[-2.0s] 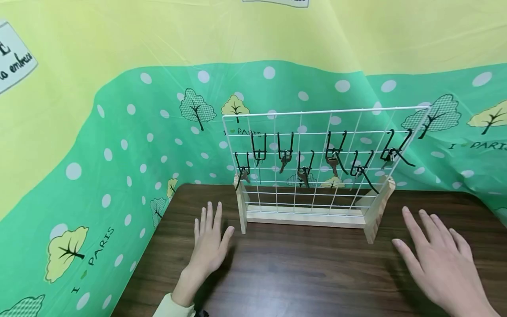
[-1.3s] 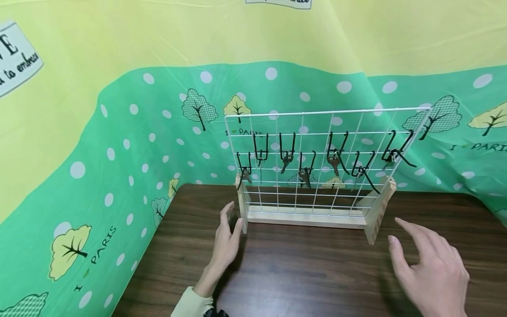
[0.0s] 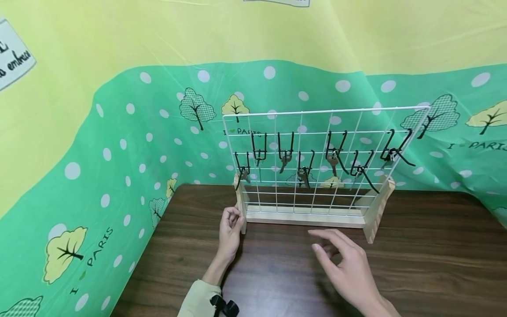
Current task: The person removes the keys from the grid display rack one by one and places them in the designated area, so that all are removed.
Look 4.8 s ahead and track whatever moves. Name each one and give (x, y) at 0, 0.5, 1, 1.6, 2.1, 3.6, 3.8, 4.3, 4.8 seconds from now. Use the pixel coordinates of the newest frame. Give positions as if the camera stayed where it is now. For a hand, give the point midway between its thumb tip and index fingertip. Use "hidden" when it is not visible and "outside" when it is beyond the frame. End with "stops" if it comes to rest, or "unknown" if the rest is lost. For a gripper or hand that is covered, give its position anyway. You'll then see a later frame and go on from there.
silver key with square head: (244, 176) (244, 176) (244, 176) (244, 176) (244, 176) (244, 182) (243, 183) (244, 185) (240, 193)
right hand: (319, 240) (288, 224) (265, 206) (258, 188) (255, 183) (248, 190) (248, 188) (248, 187) (245, 191)

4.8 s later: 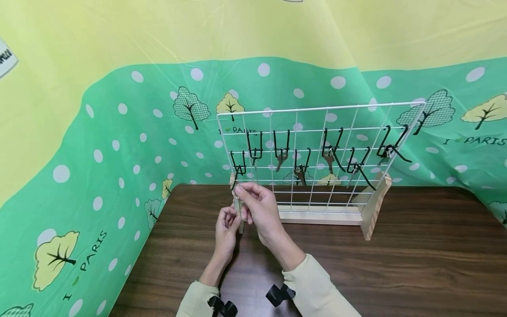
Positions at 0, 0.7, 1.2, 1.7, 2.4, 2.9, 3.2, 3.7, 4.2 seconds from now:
silver key with square head: (237, 193) (235, 201) (233, 205) (236, 217) (244, 228) (250, 235) (253, 237) (253, 241) (252, 248)
right hand: (242, 190) (240, 193) (237, 198) (241, 207) (251, 218) (257, 226) (260, 226) (261, 233) (260, 242)

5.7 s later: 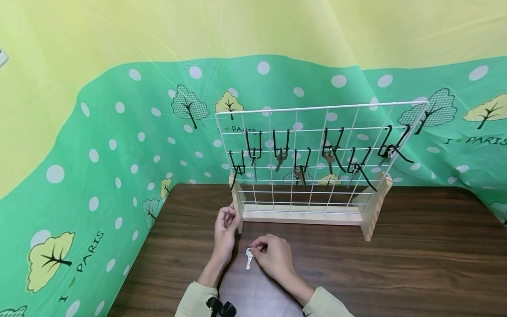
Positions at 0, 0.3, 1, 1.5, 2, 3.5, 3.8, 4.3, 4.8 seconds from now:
right hand: (259, 250) (259, 250) (258, 250) (259, 249) (258, 246) (259, 231) (260, 226) (264, 208) (265, 186)

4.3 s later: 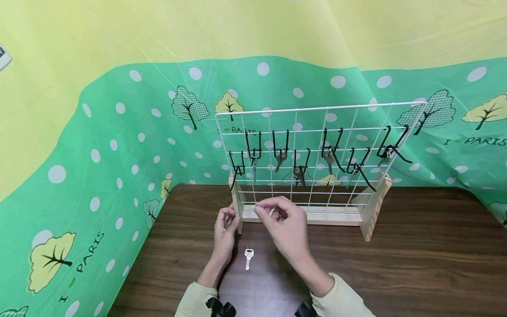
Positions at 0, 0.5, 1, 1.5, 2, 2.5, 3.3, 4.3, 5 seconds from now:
silver key with rounded head: (254, 158) (254, 158) (254, 158) (254, 158) (254, 162) (253, 166) (252, 170) (252, 181) (257, 197)
right hand: (264, 209) (265, 187) (263, 169) (260, 163) (257, 166) (257, 170) (256, 173) (257, 182) (262, 194)

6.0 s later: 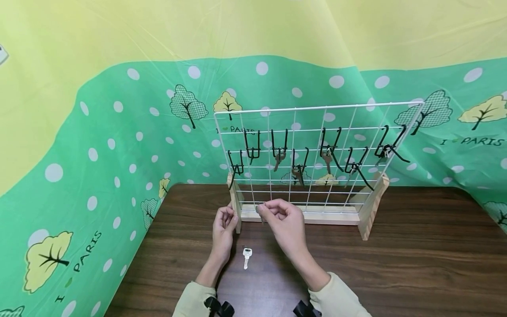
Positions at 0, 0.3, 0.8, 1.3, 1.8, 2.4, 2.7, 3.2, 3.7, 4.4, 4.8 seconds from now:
silver key with rounded head: (260, 211) (260, 216) (259, 227) (260, 239) (258, 245) (258, 250) (258, 253) (258, 257) stops
right hand: (267, 209) (267, 214) (267, 224) (266, 233) (266, 241) (266, 247) stops

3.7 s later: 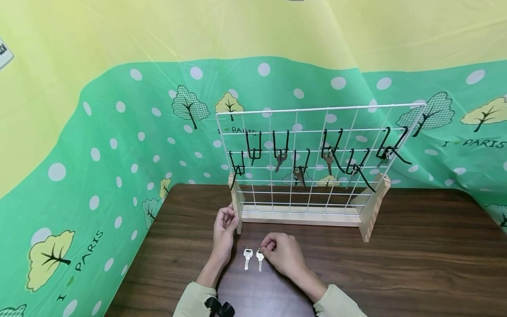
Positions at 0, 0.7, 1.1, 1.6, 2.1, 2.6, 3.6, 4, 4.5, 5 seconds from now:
right hand: (270, 251) (271, 250) (271, 249) (271, 247) (271, 238) (271, 229) (281, 194) (285, 183) (285, 175) (282, 174)

